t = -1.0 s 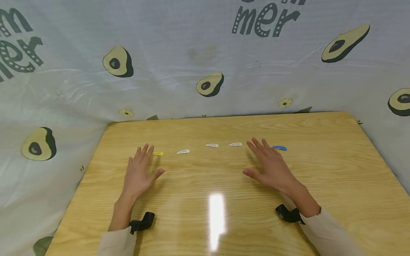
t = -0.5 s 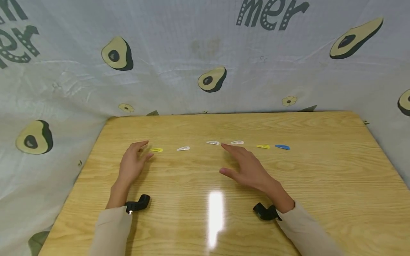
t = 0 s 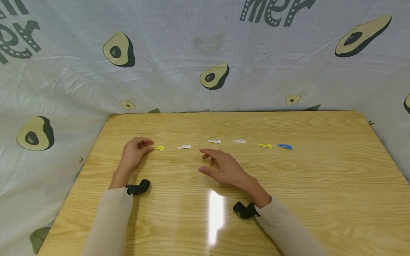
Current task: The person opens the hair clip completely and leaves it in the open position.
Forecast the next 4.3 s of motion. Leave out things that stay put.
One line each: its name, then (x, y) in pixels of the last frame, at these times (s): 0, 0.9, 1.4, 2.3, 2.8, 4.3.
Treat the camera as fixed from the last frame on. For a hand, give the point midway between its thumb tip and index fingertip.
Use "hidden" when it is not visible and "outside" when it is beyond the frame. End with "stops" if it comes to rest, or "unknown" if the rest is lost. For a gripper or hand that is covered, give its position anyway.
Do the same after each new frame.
yellow snap hair clip: (158, 148) (158, 147) (157, 148) (168, 156) (179, 159) (221, 171)
left hand: (150, 145) (150, 148) (149, 150) (161, 156) (171, 160) (212, 173)
right hand: (197, 159) (171, 156) (159, 150) (165, 157) (176, 160) (220, 172)

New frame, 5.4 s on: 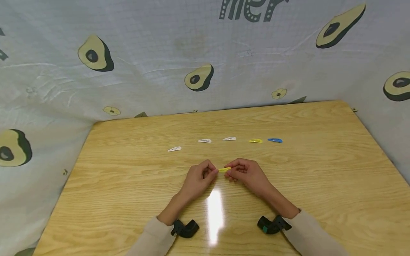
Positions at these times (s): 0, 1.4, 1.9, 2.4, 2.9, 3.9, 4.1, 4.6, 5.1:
yellow snap hair clip: (224, 170) (224, 171) (224, 171) (223, 170) (216, 170) (177, 164) (171, 163) (159, 160) (153, 158)
left hand: (215, 172) (214, 174) (214, 174) (214, 173) (207, 172) (168, 164) (163, 163) (152, 160) (145, 158)
right hand: (224, 169) (223, 172) (223, 172) (224, 172) (217, 172) (180, 165) (174, 164) (162, 161) (155, 157)

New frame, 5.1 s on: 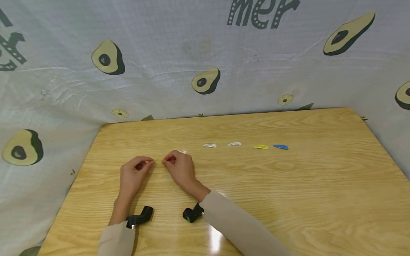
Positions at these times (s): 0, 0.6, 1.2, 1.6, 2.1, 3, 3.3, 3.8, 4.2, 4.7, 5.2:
white snap hair clip: (182, 151) (182, 151) (182, 151) (182, 151) (182, 151) (182, 151) (178, 152) (178, 152) (179, 154) (181, 158) (194, 164)
left hand: (150, 161) (147, 157) (146, 157) (145, 156) (148, 152) (170, 151) (171, 152) (171, 152) (172, 152) (174, 156) (186, 163)
right hand: (161, 160) (157, 156) (158, 155) (158, 155) (158, 155) (179, 151) (179, 150) (180, 152) (180, 155) (182, 157) (195, 163)

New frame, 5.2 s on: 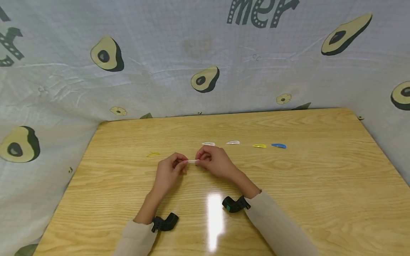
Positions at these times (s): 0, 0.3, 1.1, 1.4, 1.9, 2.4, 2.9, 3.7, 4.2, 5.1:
white snap hair clip: (193, 161) (200, 165) (224, 170) (229, 172) (229, 173) (228, 174) (228, 174) (228, 174) (227, 172) (208, 160)
left hand: (185, 162) (192, 167) (215, 172) (220, 174) (220, 176) (219, 177) (219, 177) (220, 179) (220, 176) (200, 161)
right hand: (193, 161) (200, 166) (224, 170) (230, 172) (229, 175) (230, 175) (230, 176) (230, 176) (229, 174) (210, 161)

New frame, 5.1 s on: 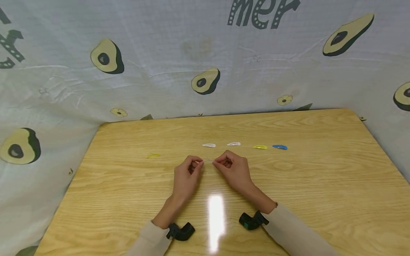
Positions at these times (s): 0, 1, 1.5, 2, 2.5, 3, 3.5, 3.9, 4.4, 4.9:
white snap hair clip: (208, 161) (184, 153) (180, 152) (176, 150) stops
left hand: (200, 163) (177, 154) (173, 152) (169, 152) (167, 152) (167, 152) (167, 151) (173, 150) (192, 149) (200, 147)
right hand: (211, 162) (186, 153) (182, 151) (179, 151) (178, 151) (178, 150) (178, 150) (184, 149) (203, 147) (210, 146)

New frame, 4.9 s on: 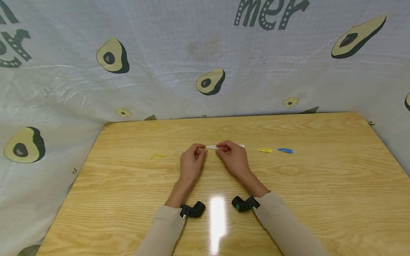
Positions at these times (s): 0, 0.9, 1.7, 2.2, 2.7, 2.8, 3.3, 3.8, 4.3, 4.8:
white snap hair clip: (212, 147) (213, 148) (213, 151) (213, 151) (213, 154) (213, 155) (219, 164) (227, 175) (235, 186) (237, 189)
left hand: (204, 148) (204, 148) (204, 149) (206, 148) (206, 153) (207, 154) (213, 163) (219, 176) (227, 187) (228, 191)
right hand: (214, 148) (212, 148) (213, 150) (213, 152) (214, 154) (214, 156) (220, 165) (228, 175) (236, 186) (237, 189)

